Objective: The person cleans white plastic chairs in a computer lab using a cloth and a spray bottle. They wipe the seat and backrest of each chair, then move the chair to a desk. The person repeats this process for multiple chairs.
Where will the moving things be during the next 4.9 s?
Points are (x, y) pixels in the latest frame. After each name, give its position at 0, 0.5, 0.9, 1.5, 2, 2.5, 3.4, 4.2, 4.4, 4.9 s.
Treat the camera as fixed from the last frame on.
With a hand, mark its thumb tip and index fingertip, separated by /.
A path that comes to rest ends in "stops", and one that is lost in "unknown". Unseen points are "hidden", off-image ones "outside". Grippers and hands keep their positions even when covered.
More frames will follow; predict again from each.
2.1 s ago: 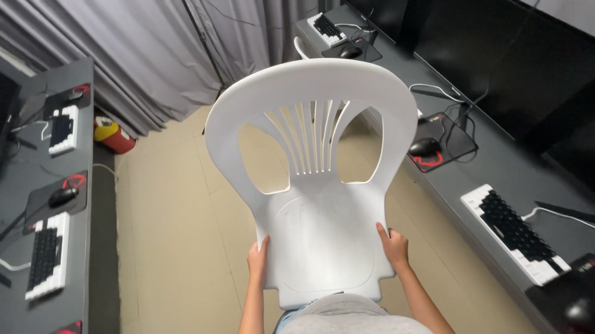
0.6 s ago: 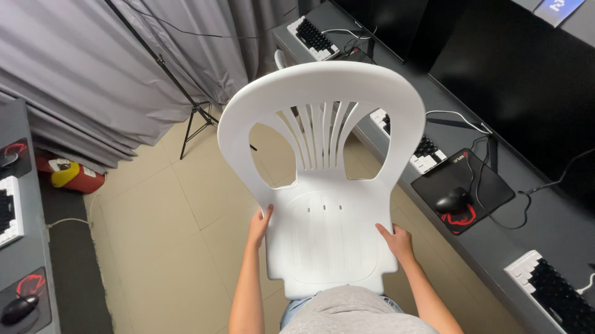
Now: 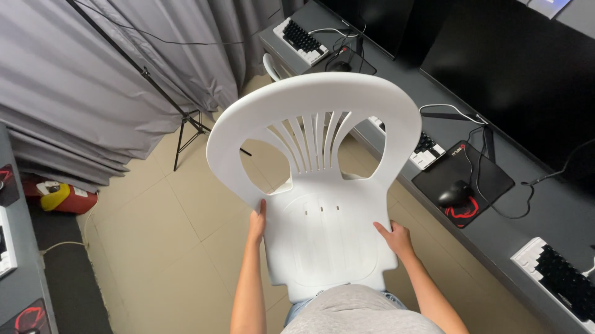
white plastic chair: (317, 186) (321, 181) (322, 183) (324, 189) (325, 202) (314, 217) (352, 222) (364, 217) (360, 213) (358, 206)
left hand: (264, 200)/(268, 196) (261, 194)/(272, 190) (262, 191)/(273, 191) (258, 190)/(264, 193) (282, 205)/(281, 201) (277, 231)/(274, 224) (306, 257)/(303, 240) (333, 221)/(332, 220) (334, 209)/(333, 211) (342, 197)/(340, 197)
right hand: (375, 224)/(382, 225) (376, 222)/(382, 221) (376, 223)/(382, 223) (376, 223)/(384, 228) (360, 203)/(372, 180) (400, 183)/(370, 171) (341, 211)/(345, 203) (343, 210)/(343, 204) (341, 231)/(336, 234) (355, 227)/(349, 234)

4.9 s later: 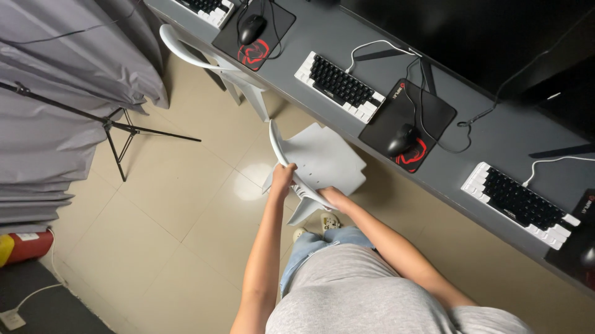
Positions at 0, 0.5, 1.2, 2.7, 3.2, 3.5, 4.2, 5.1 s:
white plastic chair: (313, 170) (322, 159) (338, 168) (333, 168) (335, 163) stops
left hand: (295, 166)/(294, 166) (313, 162)/(314, 162) (324, 166)/(326, 166) (325, 158)/(329, 159) (319, 151)/(324, 151) (318, 149)/(324, 150) (333, 172)/(337, 177) (423, 277)/(424, 284)
right hand: (316, 191)/(312, 199) (338, 178)/(340, 186) (355, 178)/(355, 185) (367, 183)/(373, 184) (355, 177)/(366, 177) (355, 175)/(366, 173) (361, 182)/(360, 185) outside/(429, 332)

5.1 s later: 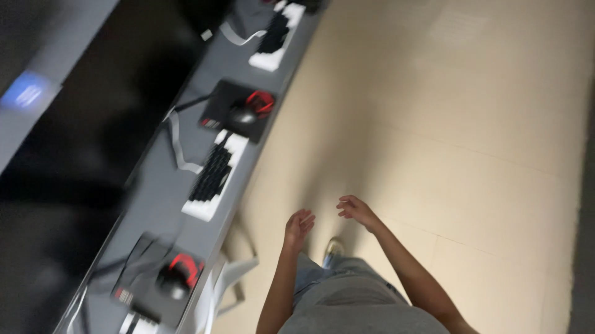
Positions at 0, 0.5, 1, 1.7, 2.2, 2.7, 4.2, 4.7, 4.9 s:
left hand: (296, 213)/(303, 208) (330, 186)/(335, 185) (351, 159)/(355, 162) (412, 65)/(413, 71) (447, 5)/(446, 14) outside outside outside outside
right hand: (342, 204)/(339, 200) (387, 190)/(381, 186) (406, 182)/(400, 178) (468, 75)/(458, 77) outside outside outside outside outside

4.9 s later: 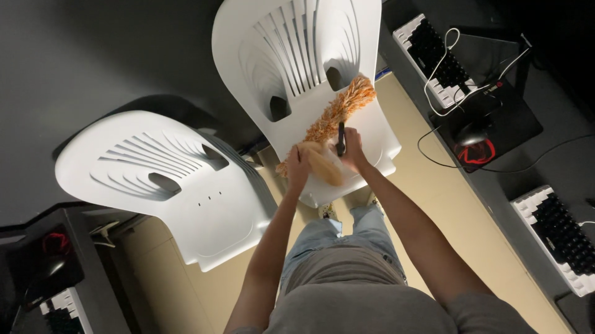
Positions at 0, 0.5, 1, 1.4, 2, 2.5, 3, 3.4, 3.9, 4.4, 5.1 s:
tan cleaning cloth: (321, 162) (302, 144) (296, 116) (296, 106) (299, 104) (304, 96) (308, 101) (317, 112) (322, 132) (325, 153) (261, 226)
clear spray bottle with black trigger: (341, 148) (338, 172) (336, 171) (337, 175) (344, 171) (354, 152) (349, 168) (356, 157) (347, 141) stops
left hand: (307, 150)/(303, 148) (293, 121)/(292, 114) (287, 88)/(290, 83) (282, 70)/(287, 62) (290, 69)/(295, 61) (279, 69)/(294, 69) (287, 66)/(299, 64) (300, 80)/(308, 75) (305, 116)/(309, 110) (306, 134)/(314, 140) (231, 244)/(229, 243)
right hand: (329, 147)/(341, 128) (332, 167)/(322, 154) (330, 167)/(321, 150) (329, 167)/(326, 163) (335, 164)/(332, 159) (348, 146)/(339, 130) (345, 164)/(338, 153) (352, 153)/(346, 142) (341, 148)/(345, 119) (345, 142)/(345, 111) (289, 192)/(269, 185)

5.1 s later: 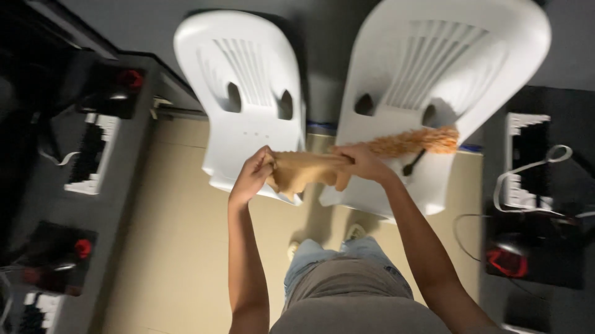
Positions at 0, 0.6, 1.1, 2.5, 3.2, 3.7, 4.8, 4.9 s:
tan cleaning cloth: (307, 171) (238, 174) (202, 136) (265, 36) (230, 32) (259, 49) (201, 52) (204, 60)
left hand: (271, 168)/(271, 166) (220, 173)/(216, 174) (211, 151)/(195, 132) (201, 37)/(203, 24) (187, 27)/(202, 23) (176, 20)/(195, 19) (171, 61)/(187, 58) (170, 66)/(188, 65)
right hand: (341, 166)/(330, 150) (238, 156)/(243, 158) (215, 142)/(218, 126) (262, 35)/(281, 22) (219, 30)/(235, 18) (257, 51)/(262, 35) (179, 70)/(188, 53) (178, 75)/(192, 61)

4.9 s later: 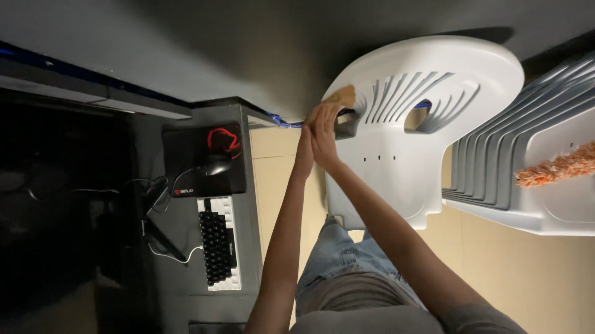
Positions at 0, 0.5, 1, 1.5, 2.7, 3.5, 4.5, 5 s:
tan cleaning cloth: (339, 100) (331, 131) (350, 146) (427, 85) (441, 56) (399, 104) (377, 108) (467, 60)
left hand: (304, 125)/(316, 111) (313, 153)/(316, 148) (342, 176)/(342, 179) (360, 120)/(368, 110) (401, 83)/(388, 55) (379, 113)/(381, 89) (385, 139)/(377, 120) (465, 114)/(458, 81)
right hand: (307, 128)/(322, 106) (312, 151)/(330, 131) (335, 159)/(336, 144) (393, 117)/(421, 87) (438, 84)/(433, 51) (380, 111)/(367, 112) (385, 116)/(363, 109) (450, 89)/(456, 72)

